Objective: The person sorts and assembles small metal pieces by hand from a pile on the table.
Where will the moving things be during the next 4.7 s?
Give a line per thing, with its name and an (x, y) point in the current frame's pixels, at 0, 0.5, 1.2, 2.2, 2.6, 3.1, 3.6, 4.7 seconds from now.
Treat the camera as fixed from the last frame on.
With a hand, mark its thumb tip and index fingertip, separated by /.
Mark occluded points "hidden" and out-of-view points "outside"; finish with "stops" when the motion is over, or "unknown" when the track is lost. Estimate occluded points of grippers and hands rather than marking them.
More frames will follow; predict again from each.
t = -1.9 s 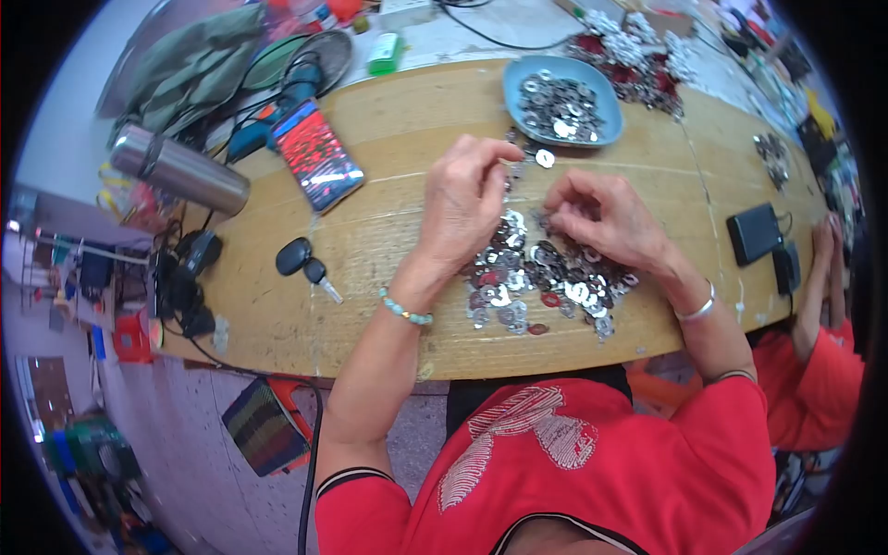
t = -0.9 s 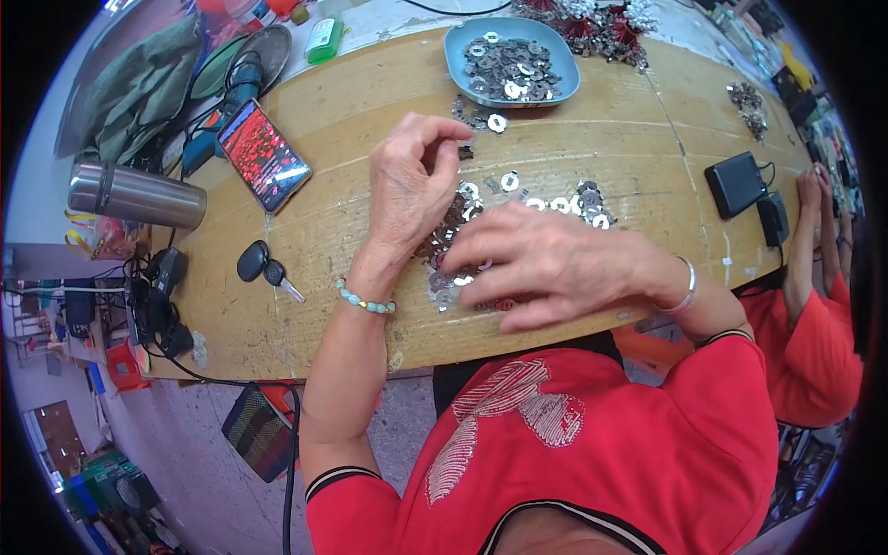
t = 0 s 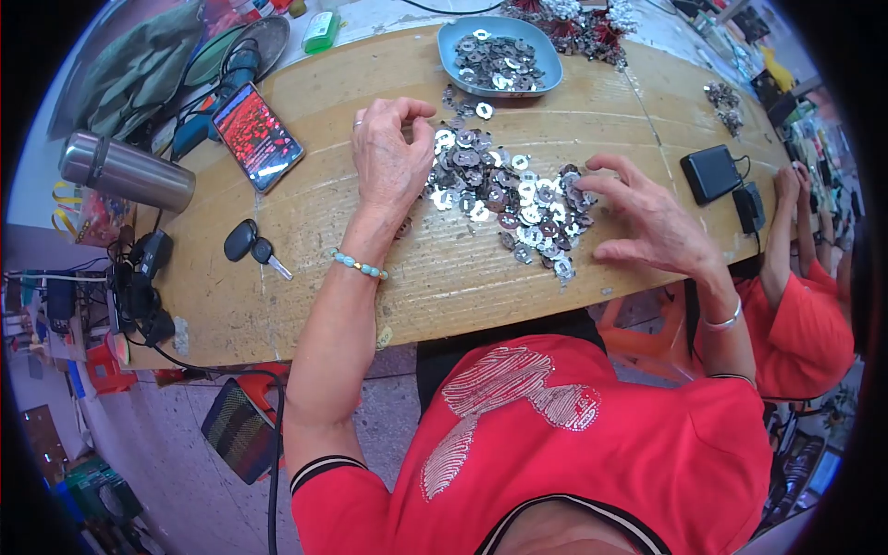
pile of small silver metal discs: (508, 197) (487, 189) (489, 182) stops
left hand: (420, 121)/(425, 116) (431, 122)/(435, 115) (433, 126)/(438, 121) (431, 123)/(436, 123) (431, 125)/(436, 123) (432, 125)/(436, 123) (447, 137)/(444, 127) (438, 132)/(446, 124)
right hand: (597, 252)/(583, 185) (522, 183)/(512, 154) (547, 255)/(540, 239) (508, 182)/(514, 175) (499, 88)/(497, 86) (520, 370)/(476, 221) (701, 414)/(681, 378) (639, 167)/(618, 175)

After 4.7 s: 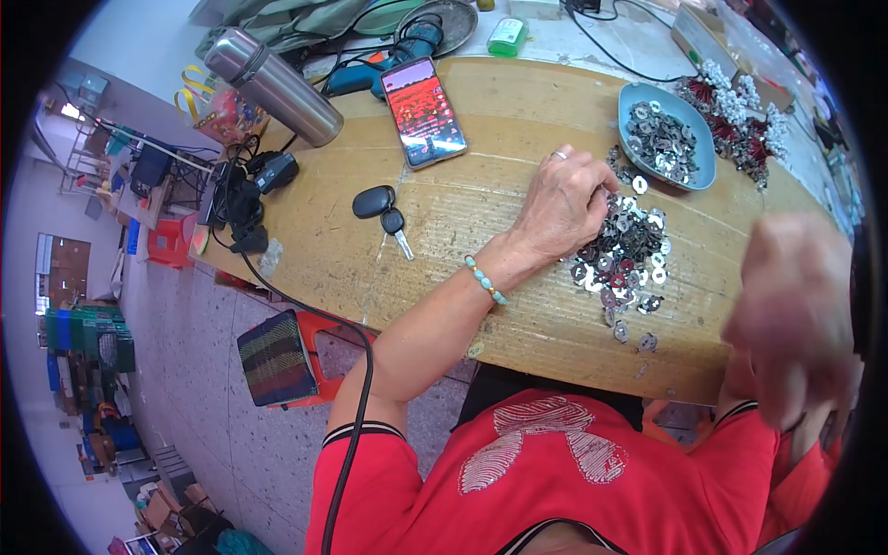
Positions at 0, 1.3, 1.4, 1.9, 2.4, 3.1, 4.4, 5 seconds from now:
left hand: (598, 190)/(606, 186) (600, 162)/(602, 142) (604, 162)/(604, 141) (604, 202)/(609, 188) (599, 213)/(601, 201) (584, 200)/(589, 195) (604, 220)/(598, 210) (609, 187)/(601, 179)
right hand: (758, 337)/(744, 335) (604, 147)/(600, 140) (607, 142)/(603, 140) (670, 119)/(667, 112) (634, 177)/(641, 167) (620, 211)/(614, 200) (642, 146)/(645, 143) (636, 176)/(630, 175)

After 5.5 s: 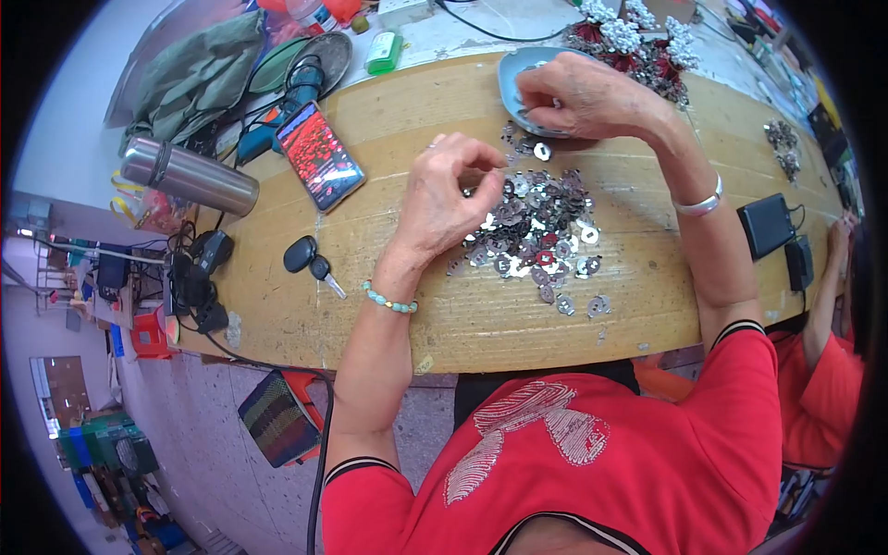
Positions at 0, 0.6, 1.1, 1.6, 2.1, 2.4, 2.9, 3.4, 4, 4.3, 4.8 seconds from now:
left hand: (499, 177)/(498, 164) (495, 183)/(489, 179) (485, 194)/(492, 184) (480, 165)/(482, 154) (490, 162)/(485, 148) (492, 182)/(489, 170) (491, 191)/(490, 182) (480, 155)/(485, 147) (467, 145)/(471, 139) stops
right hand: (537, 112)/(548, 103) (541, 189)/(537, 171) (535, 188)/(529, 178) (497, 166)/(502, 149) (506, 156)/(515, 150) (555, 85)/(555, 81) (528, 137)/(528, 132) (514, 183)/(515, 165) (518, 187)/(516, 177) (518, 184)/(516, 175) (524, 203)/(514, 191)

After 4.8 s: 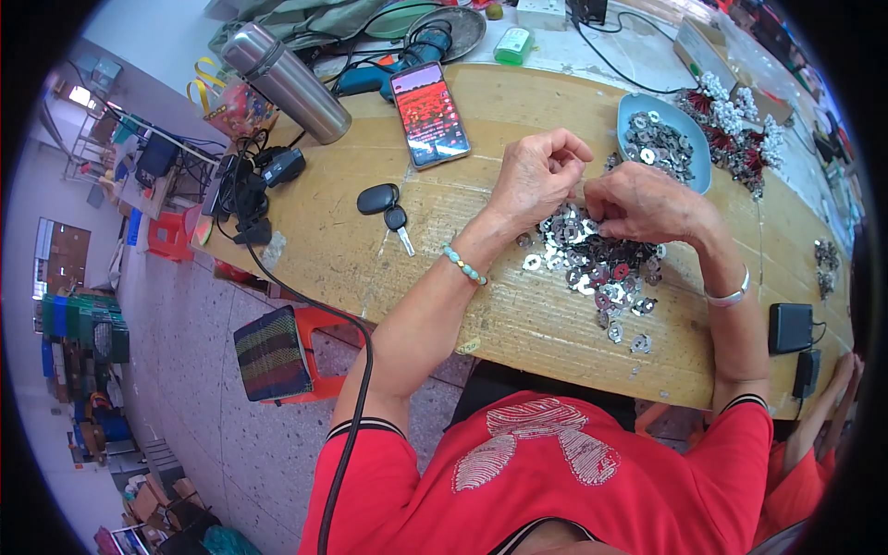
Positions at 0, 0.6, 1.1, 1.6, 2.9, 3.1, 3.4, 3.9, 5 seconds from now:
small silver metal disc: hidden hidden hidden hidden hidden hidden hidden (597, 200) (594, 159)
left hand: (580, 164)/(584, 161) (580, 165)/(585, 161) (601, 182)/(604, 178) (597, 178)/(601, 172) (591, 174)/(605, 152) (588, 190)/(591, 170) (587, 220)/(580, 203) (590, 189)/(583, 187) (590, 157)/(590, 163)
right hand: (611, 229)/(606, 216) (617, 221)/(599, 217) (612, 184)/(602, 179) (645, 146)/(640, 140) (608, 174)/(614, 167) (633, 156)/(638, 151) (637, 145)/(644, 140) (612, 187)/(618, 182) (604, 166)/(605, 155)

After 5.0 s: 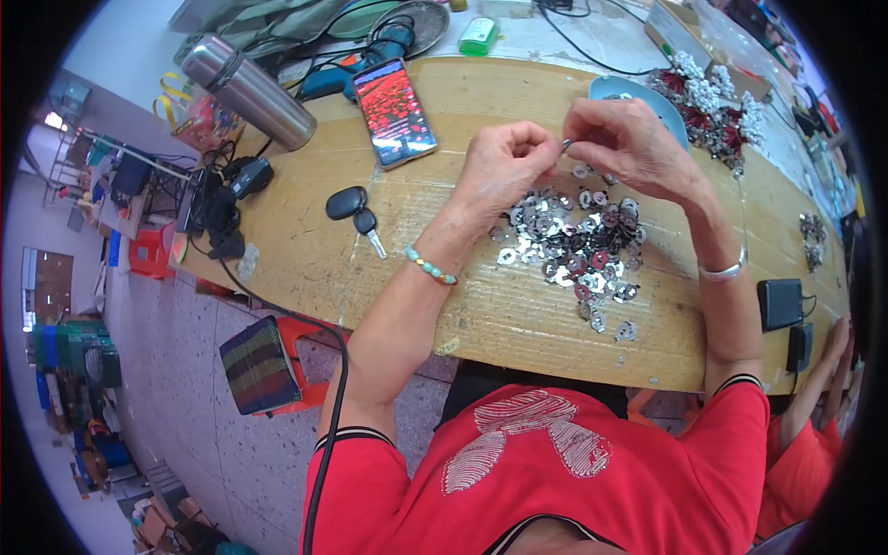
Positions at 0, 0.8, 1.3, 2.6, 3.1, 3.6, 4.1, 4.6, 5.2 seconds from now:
left hand: (561, 144)/(561, 150) (566, 194)/(564, 187) (560, 145)/(559, 150) (557, 136)/(559, 133) (556, 166)/(559, 156) (554, 175)/(550, 168) (549, 173)/(551, 165) (548, 172)/(555, 158) (549, 174)/(551, 166)
right hand: (575, 152)/(576, 141) (594, 144)/(596, 139) (565, 147)/(565, 140) (560, 139)/(573, 150) (613, 108)/(616, 99) (593, 165)/(597, 160) (596, 197)/(595, 186) (592, 200)/(593, 187) (595, 192)/(593, 184)

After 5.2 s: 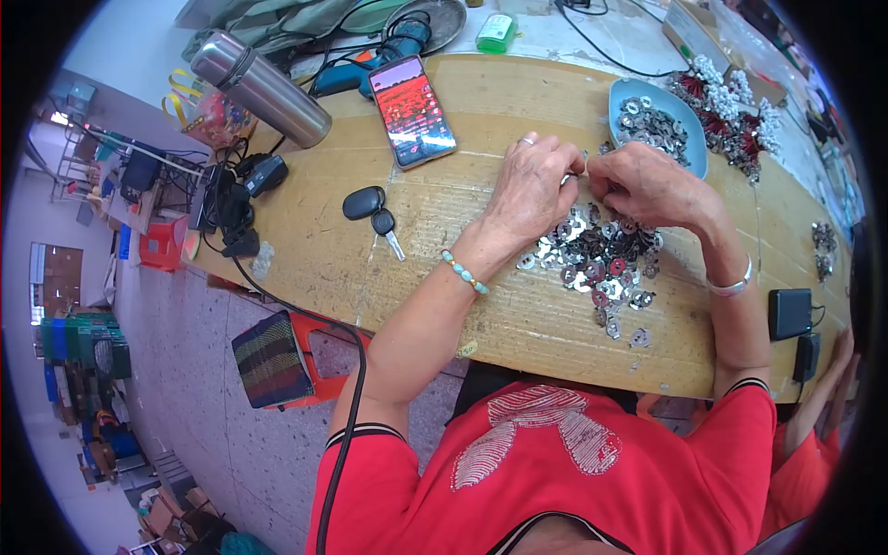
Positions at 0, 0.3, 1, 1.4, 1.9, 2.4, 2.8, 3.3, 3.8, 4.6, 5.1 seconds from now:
left hand: (570, 179)/(572, 170) (570, 177)/(571, 170) (578, 151)/(572, 146) (588, 149)/(589, 143) (546, 142)/(540, 140) (526, 143)/(519, 142) (539, 145)/(543, 147) (555, 169)/(554, 165) (547, 174)/(557, 170) (545, 198)/(559, 182) (552, 188)/(565, 179)
right hand: (615, 198)/(613, 190) (625, 154)/(625, 149) (591, 149)/(600, 133) (582, 162)/(585, 136) (639, 117)/(636, 109) (582, 181)/(578, 173) (577, 197)/(575, 184) (612, 152)/(624, 144) (626, 142)/(634, 135) (599, 216)/(595, 202) (606, 186)/(608, 181)

